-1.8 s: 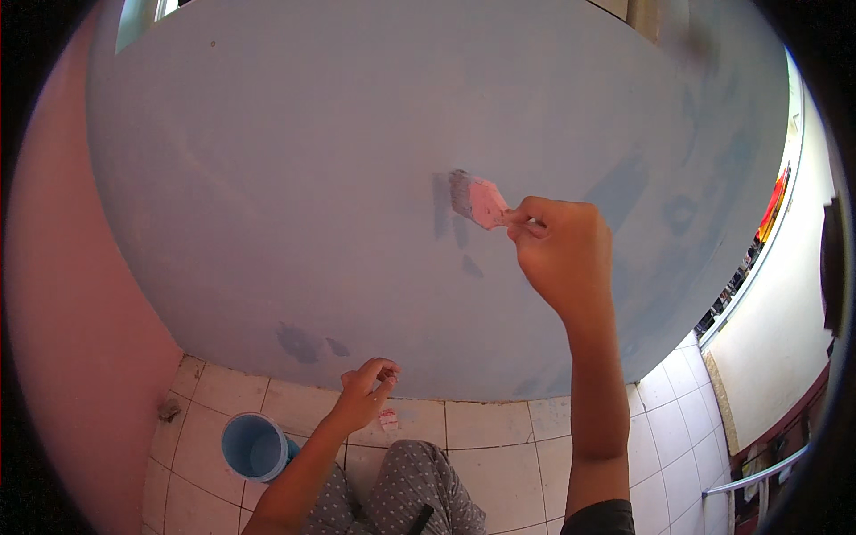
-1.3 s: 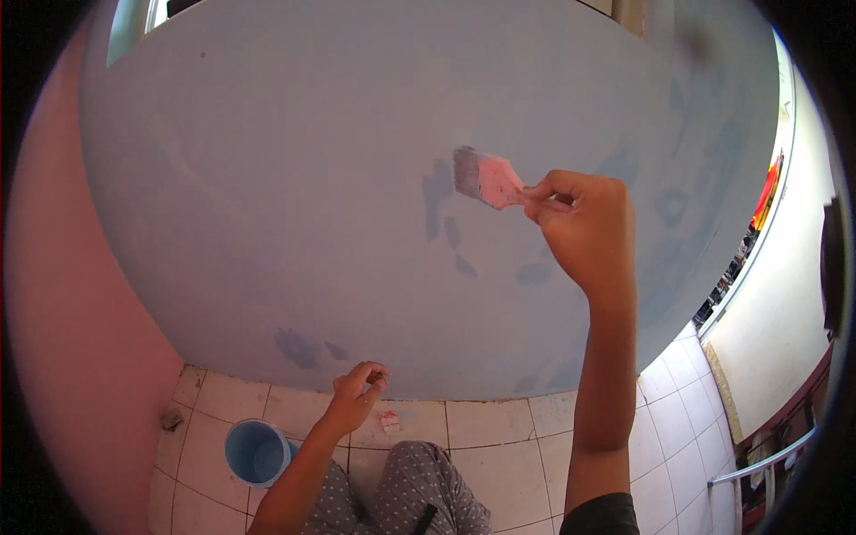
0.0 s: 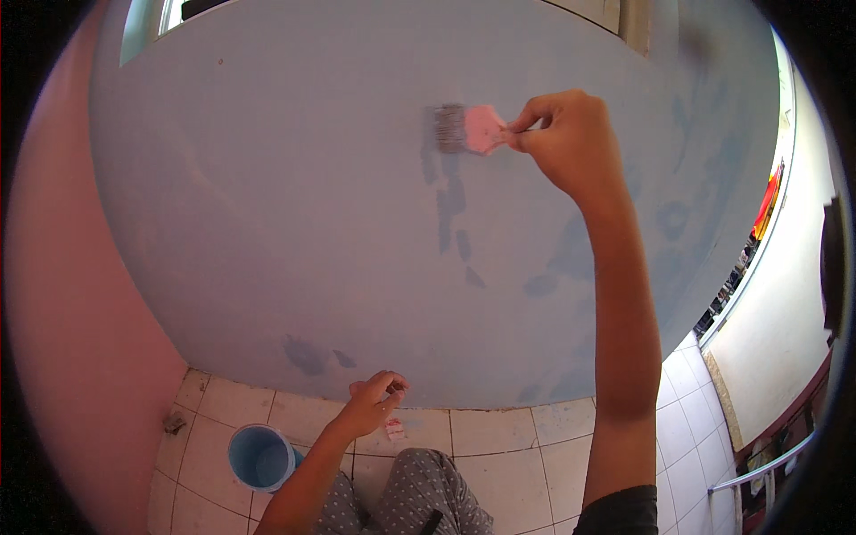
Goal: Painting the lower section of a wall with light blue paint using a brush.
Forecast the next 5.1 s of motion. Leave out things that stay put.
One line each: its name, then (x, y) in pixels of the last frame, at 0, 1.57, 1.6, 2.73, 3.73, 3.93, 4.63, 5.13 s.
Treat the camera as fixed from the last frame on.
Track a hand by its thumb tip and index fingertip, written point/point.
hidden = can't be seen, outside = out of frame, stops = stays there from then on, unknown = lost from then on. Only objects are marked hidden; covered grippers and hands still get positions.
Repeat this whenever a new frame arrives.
pink paintbrush: (483, 130) (409, 108) (389, 113) (224, 71) (214, 97) (205, 86) (280, 140) (336, 137)
left hand: (400, 395)/(402, 389) (296, 356)/(294, 346) (284, 356)/(282, 345) (235, 524)/(228, 532) (285, 504)/(279, 512) (283, 510)/(277, 519) outside outside
right hand: (517, 135)/(524, 130) (469, 124)/(479, 120) (451, 126)/(461, 123) (237, 72)/(241, 74) (227, 111)/(215, 101) (206, 90)/(207, 84) (303, 156)/(290, 148) (379, 173)/(356, 149)

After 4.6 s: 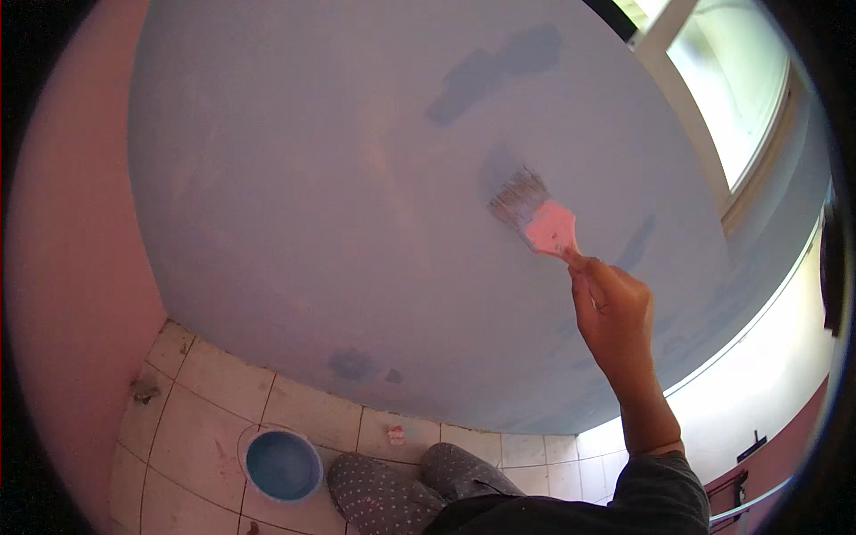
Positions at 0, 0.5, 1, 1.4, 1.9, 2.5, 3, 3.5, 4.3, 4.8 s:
pink paintbrush: (550, 227) (623, 292) (532, 199) (654, 169) (680, 165) (637, 159) (660, 213) (666, 295) (610, 374) (609, 305)
left hand: outside outside (300, 459)/(293, 453) (327, 453)/(324, 447) (324, 462)/(322, 455) (329, 466)/(328, 457) (317, 461)/(319, 456) (323, 448)/(322, 437) (305, 458)/(304, 443) (314, 452)/(315, 438)
right hand: (582, 278)/(577, 262) (637, 340)/(642, 323) (557, 257)/(550, 240) (662, 226)/(665, 204) (688, 212)/(686, 204) (651, 184)/(647, 184) (671, 220)/(671, 218) (673, 342)/(682, 336) (641, 386)/(624, 421) (630, 352)/(616, 384)

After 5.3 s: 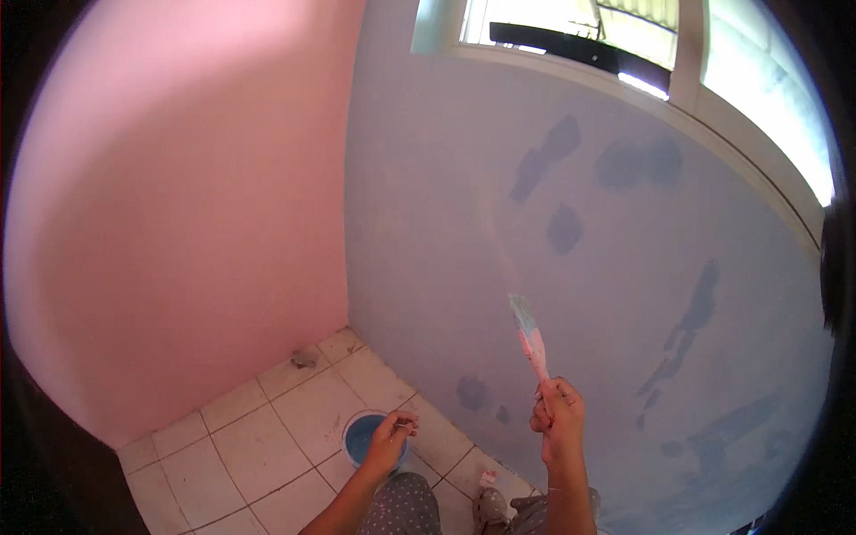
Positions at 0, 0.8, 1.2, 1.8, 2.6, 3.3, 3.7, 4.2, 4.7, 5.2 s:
pink paintbrush: (534, 348) (423, 422) (421, 432) (383, 463) (499, 381) (495, 341) (500, 331) (479, 316) stops
blue paint bucket: (370, 441) (370, 441) (370, 441) (395, 447) (376, 444) stops
left hand: (408, 425)/(413, 419) (353, 467)/(347, 465) (362, 463)/(346, 458) (382, 470)/(366, 451) (376, 452)/(340, 430) (428, 467)/(411, 444) (409, 458)/(395, 439) (407, 447)/(396, 431) stops
right hand: (547, 381)/(542, 398) (433, 433)/(440, 431) (438, 440)/(439, 446) (393, 462)/(398, 463) (486, 412)/(479, 402) (465, 354)/(463, 361) (469, 344)/(466, 351) (445, 324)/(441, 330) (452, 321)/(448, 329) (461, 321)/(452, 331)

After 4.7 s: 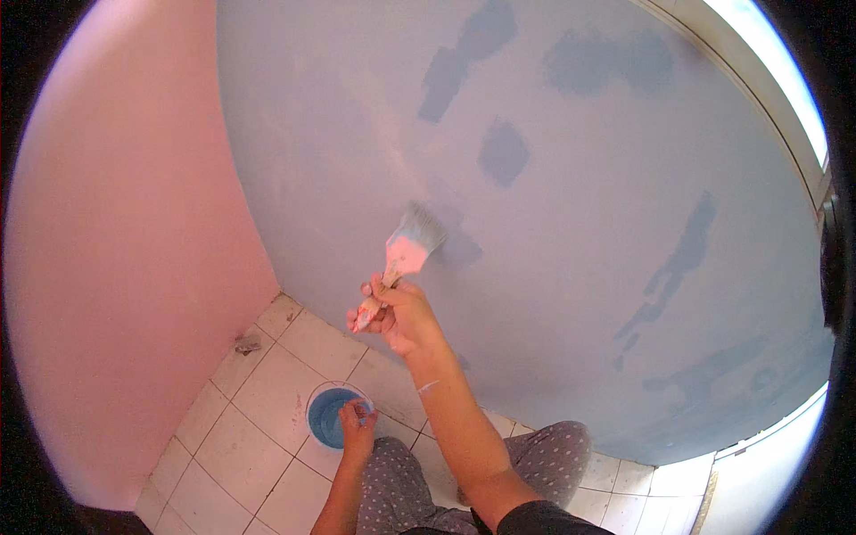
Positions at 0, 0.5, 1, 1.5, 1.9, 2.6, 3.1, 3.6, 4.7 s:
pink paintbrush: (405, 255) (412, 257) (409, 250) (389, 245) (399, 228) (406, 226) (390, 238) (420, 229) (588, 403)
left hand: (375, 415)/(362, 403) (372, 414)/(360, 403) (373, 412)/(363, 402) (373, 413)/(362, 401) (375, 414)/(368, 403) (377, 416)/(368, 406) (381, 415)/(371, 403) (382, 413)/(371, 404) (472, 376)/(475, 352)
right hand: (377, 272)/(375, 282) (387, 271)/(380, 286) (379, 267)/(374, 279) (359, 259)/(355, 273) (361, 239)/(356, 252) (381, 226)/(369, 238) (361, 239)/(355, 244) (392, 247)/(384, 254) (573, 435)/(573, 429)

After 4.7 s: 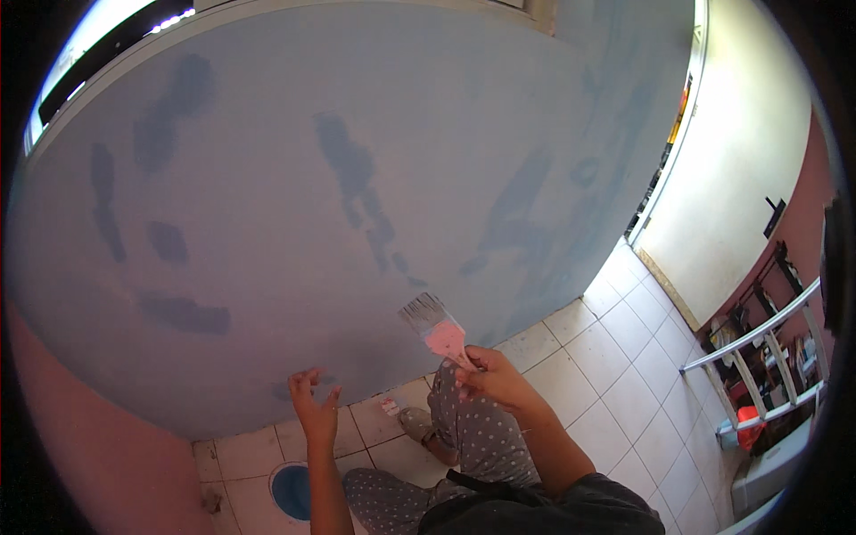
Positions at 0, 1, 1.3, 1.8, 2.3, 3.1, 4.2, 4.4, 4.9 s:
pink paintbrush: (445, 338) (530, 348) (490, 376) (398, 369) (296, 406) (337, 424) (315, 436) (364, 396) (425, 365)
blue paint bucket: (298, 491) (298, 491) (298, 491) (298, 491) (298, 491) (309, 472) stops
left hand: (340, 393)/(322, 375) (283, 310)/(275, 284) (306, 344)/(293, 320) (304, 416)/(282, 393) (238, 431)/(227, 418) (270, 479)/(276, 482) (280, 487)/(282, 483) (263, 488)/(268, 482) (280, 412)/(275, 404)
right hand: (457, 374)/(453, 368) (539, 369)/(529, 371) (504, 397)/(499, 383) (421, 386)/(420, 374) (318, 404)/(315, 396) (356, 417)/(348, 414) (337, 428)/(329, 422) (380, 402)/(375, 394) (440, 383)/(438, 372)

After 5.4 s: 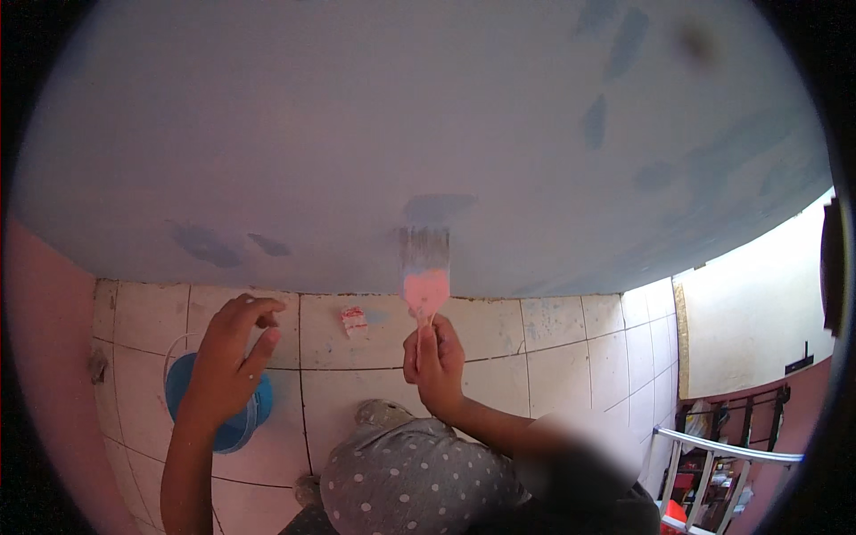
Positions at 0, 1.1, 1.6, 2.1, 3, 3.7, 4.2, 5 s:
pink paintbrush: (427, 292) (471, 326) (532, 297) (464, 283) (401, 321) (433, 292) (423, 318) (424, 321)
left hand: (275, 332)/(278, 311) (283, 348)/(288, 329) (303, 360)/(306, 348) (300, 367)/(302, 357) (270, 333)/(272, 326) (266, 339)/(273, 332) (275, 331)/(276, 326) (272, 347)/(273, 343)
right hand: (430, 326)/(417, 321) (479, 352)/(475, 348) (533, 318)/(531, 321) (459, 315)/(455, 315) (404, 340)/(404, 356) (427, 323)/(420, 342) (425, 324)/(420, 337) (426, 332)/(423, 352)

